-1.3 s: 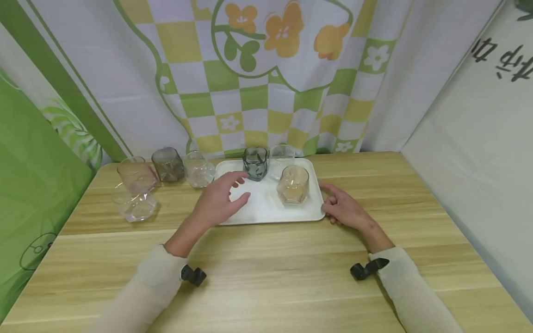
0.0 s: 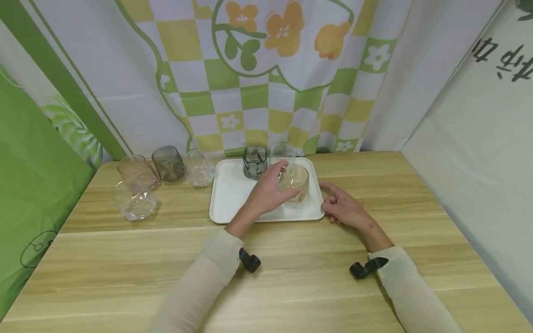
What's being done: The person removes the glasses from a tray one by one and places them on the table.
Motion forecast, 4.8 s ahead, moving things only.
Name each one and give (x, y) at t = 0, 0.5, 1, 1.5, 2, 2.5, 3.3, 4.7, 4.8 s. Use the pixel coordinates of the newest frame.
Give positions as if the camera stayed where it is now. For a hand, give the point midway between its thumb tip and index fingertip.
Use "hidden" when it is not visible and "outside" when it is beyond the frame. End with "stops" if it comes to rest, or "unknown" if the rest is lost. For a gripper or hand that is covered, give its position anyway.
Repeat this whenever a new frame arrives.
amber faceted glass: (294, 184) (296, 184) (296, 185) (295, 187) (292, 191) (275, 191) (226, 192) (170, 187) (170, 187)
left hand: (297, 175) (301, 176) (303, 176) (302, 177) (299, 182) (282, 183) (236, 183) (178, 178) (177, 177)

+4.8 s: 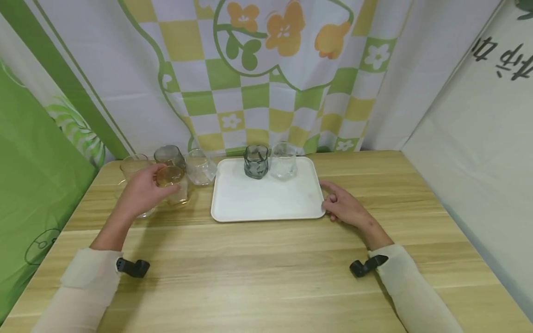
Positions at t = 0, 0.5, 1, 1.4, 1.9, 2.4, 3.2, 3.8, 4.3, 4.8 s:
left hand: (179, 176) (177, 176) (173, 174) (173, 174) (179, 170) (210, 171) (255, 159) (258, 154) stops

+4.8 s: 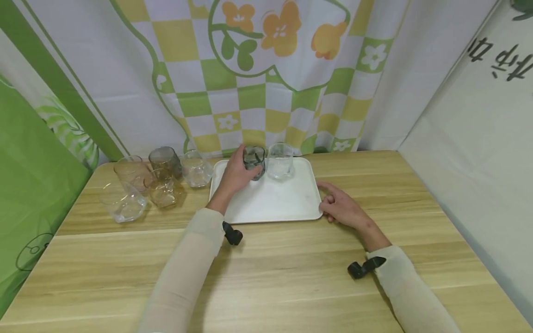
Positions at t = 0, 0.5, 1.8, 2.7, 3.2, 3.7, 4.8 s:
dark gray textured glass: (254, 163) (252, 170) (223, 185) (194, 190) (192, 194) stops
left hand: (256, 154) (256, 161) (230, 180) (202, 184) (199, 187) (198, 187) (210, 182)

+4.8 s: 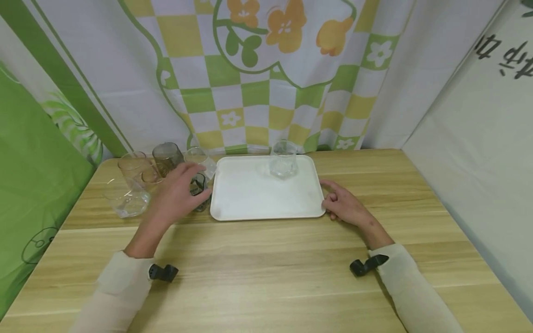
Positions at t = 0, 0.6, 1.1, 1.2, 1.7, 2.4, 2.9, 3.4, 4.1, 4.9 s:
clear glass tumbler: (283, 159) (283, 159) (283, 159) (283, 159) (283, 159) (283, 159) (284, 160) (283, 161) (276, 170) (245, 184)
left hand: (213, 179) (254, 179) (273, 164) (275, 162) (280, 155) (286, 153) (287, 154) (286, 155) (280, 164) (250, 180)

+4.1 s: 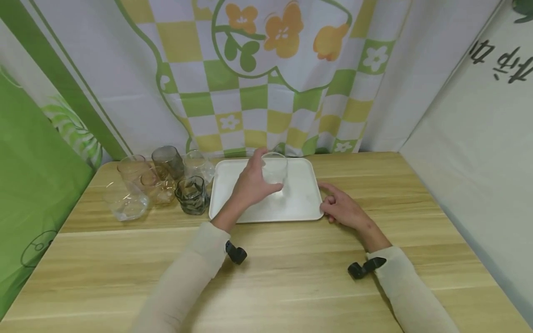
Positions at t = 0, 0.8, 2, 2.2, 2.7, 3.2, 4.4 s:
clear glass tumbler: (274, 173) (244, 187) (165, 207) (158, 208) (156, 211) stops
left hand: (279, 167) (248, 183) (171, 201) (165, 202) (161, 204) (162, 208) (169, 200)

